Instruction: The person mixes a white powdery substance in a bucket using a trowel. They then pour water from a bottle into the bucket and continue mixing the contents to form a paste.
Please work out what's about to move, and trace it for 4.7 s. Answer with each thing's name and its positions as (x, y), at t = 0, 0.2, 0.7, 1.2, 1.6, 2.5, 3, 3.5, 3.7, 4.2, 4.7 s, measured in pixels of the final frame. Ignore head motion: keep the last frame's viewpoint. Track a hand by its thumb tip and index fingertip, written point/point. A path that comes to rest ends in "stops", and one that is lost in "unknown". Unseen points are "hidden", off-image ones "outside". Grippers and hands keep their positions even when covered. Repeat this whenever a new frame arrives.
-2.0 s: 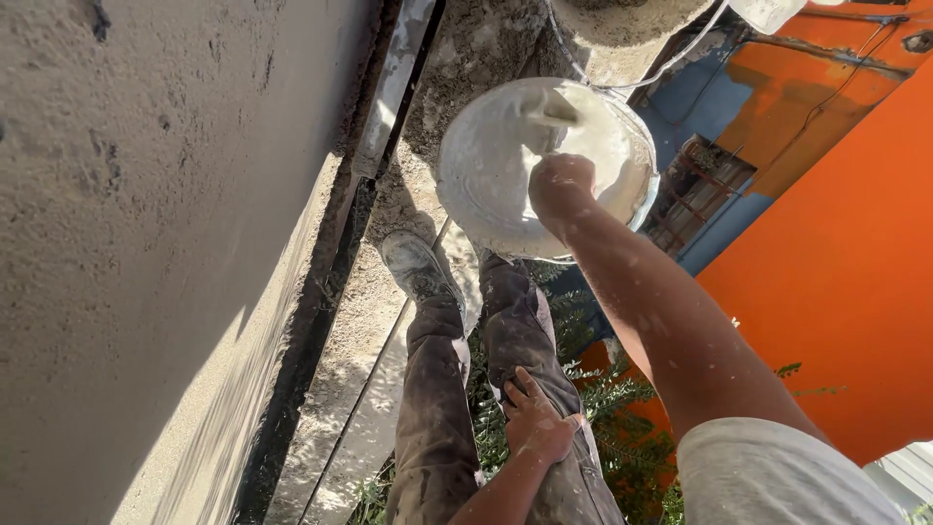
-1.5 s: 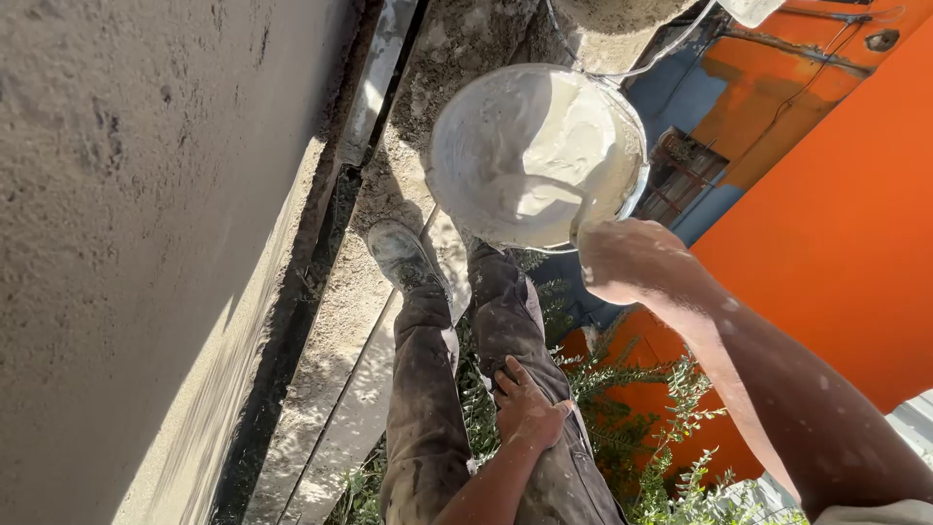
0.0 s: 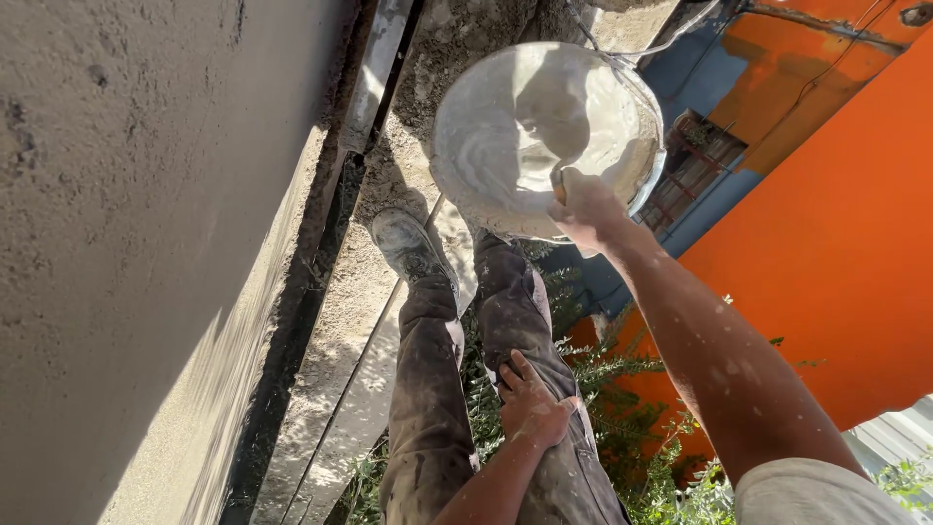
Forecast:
metal trowel with wooden handle: (560, 153) (582, 152) (553, 154) (549, 169) (545, 157) (594, 129) (630, 207) (564, 173) (629, 153) (558, 172) (618, 139)
left hand: (579, 397)/(511, 351) (577, 400)/(510, 352) (577, 396)/(511, 350) (578, 396)/(510, 350) (579, 396)/(512, 350) (525, 406)/(493, 371) (488, 448)/(417, 389) (485, 439)/(418, 390) stops
right hand: (554, 194)/(559, 196) (594, 221)/(591, 211) (566, 214)/(552, 214) (549, 240)/(545, 228) (552, 222)/(535, 214) (580, 202)/(582, 190) (600, 251)/(612, 245) (567, 238)/(564, 222) (629, 228)/(608, 215) (579, 246)/(571, 233) (593, 203)/(592, 207)

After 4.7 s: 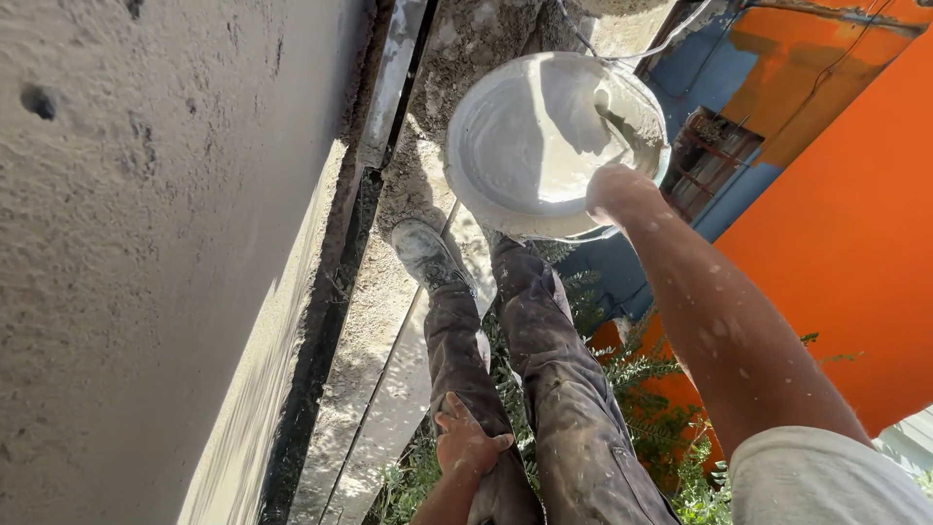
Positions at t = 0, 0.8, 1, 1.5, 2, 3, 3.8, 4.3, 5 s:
metal trowel with wooden handle: (624, 141) (565, 158) (570, 185) (573, 146) (560, 186) (643, 143) (609, 150) (509, 185) (563, 172)
right hand: (604, 203)/(604, 208) (559, 210)/(554, 210) (572, 230)/(571, 227) (564, 211)/(566, 207) (568, 237)/(564, 240) (633, 211)/(630, 193) (600, 217)/(601, 209) (494, 198)/(501, 195) (584, 226)/(574, 217)

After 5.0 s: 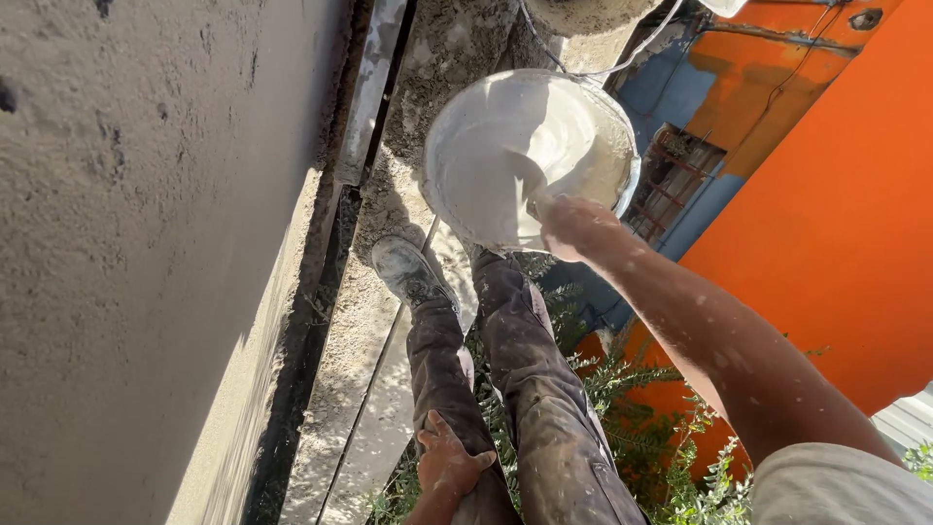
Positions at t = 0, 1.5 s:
right hand: (557, 237)/(547, 228) (543, 253)/(536, 241)

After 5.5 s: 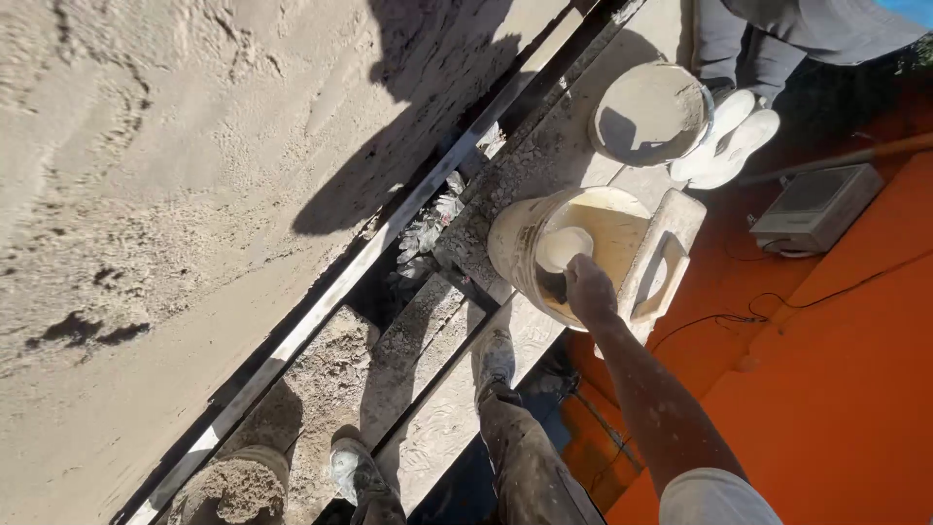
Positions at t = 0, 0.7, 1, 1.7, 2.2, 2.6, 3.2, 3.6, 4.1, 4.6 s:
cut-off clear plastic bottle: (563, 249) (473, 391) outside outside outside outside outside outside outside outside
right hand: (564, 274)/(569, 271) (481, 425)/(492, 411) outside outside outside outside outside outside outside outside

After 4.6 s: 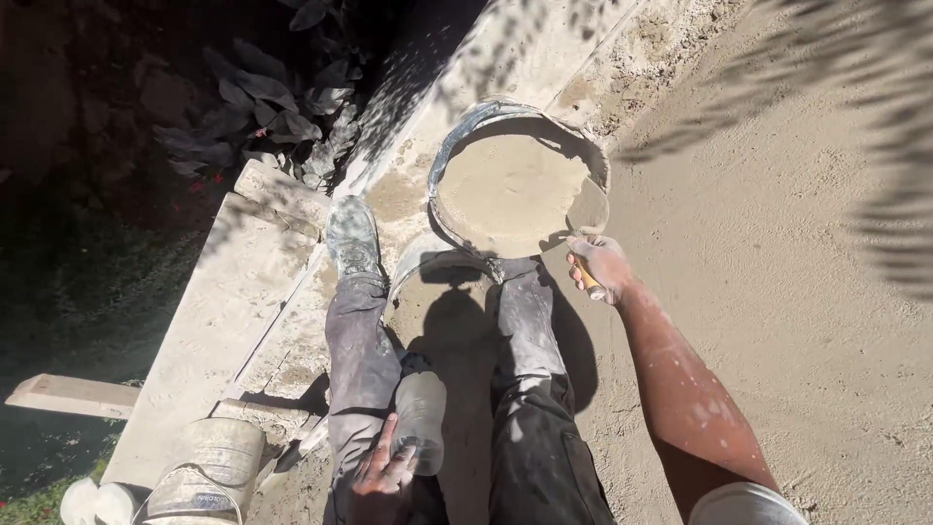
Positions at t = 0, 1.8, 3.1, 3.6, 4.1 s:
metal trowel with wooden handle: (571, 238) (505, 178) (608, 220) (515, 203) (568, 201)
cut-off clear plastic bottle: (420, 419) (410, 381) stops
left hand: (412, 454)/(413, 439) (356, 393)/(381, 375) (398, 409)/(400, 398) stops
right hand: (567, 246)/(576, 249) (517, 189)/(507, 195) (596, 292)/(602, 255) (530, 255)/(525, 221) (553, 252)/(552, 222)

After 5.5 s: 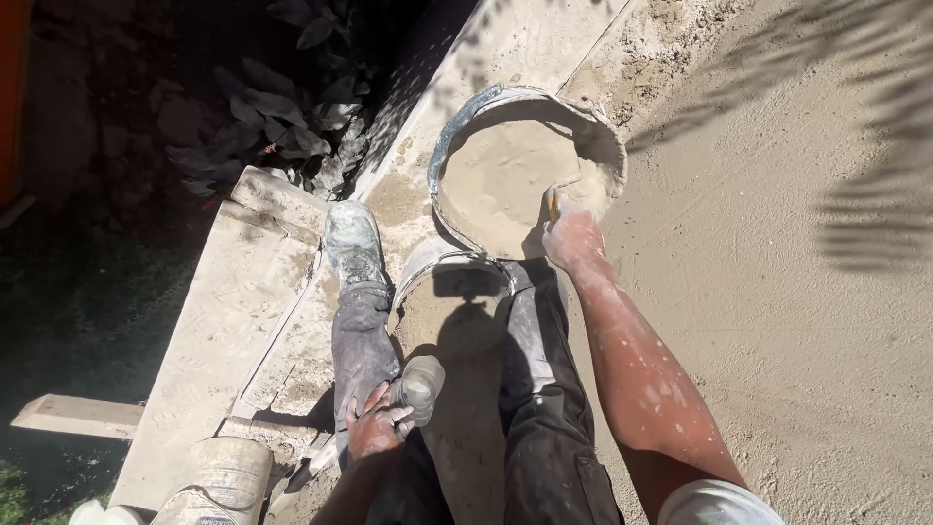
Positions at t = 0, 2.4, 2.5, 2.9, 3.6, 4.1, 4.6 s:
metal trowel with wooden handle: (571, 182) (572, 178) (546, 184) (639, 203) (480, 210) (587, 167) (529, 234)
left hand: (413, 423)/(412, 411) (374, 408)/(397, 392) (412, 423)/(414, 414) (411, 424)/(409, 415) (412, 424)/(411, 412) (413, 422)/(412, 413) (388, 418)/(398, 405)
right hand: (554, 231)/(555, 213) (555, 235)/(557, 216) (532, 241)/(531, 218) (619, 291)/(624, 249) (495, 218)/(485, 219) (577, 245)/(573, 213) (539, 262)/(550, 261)

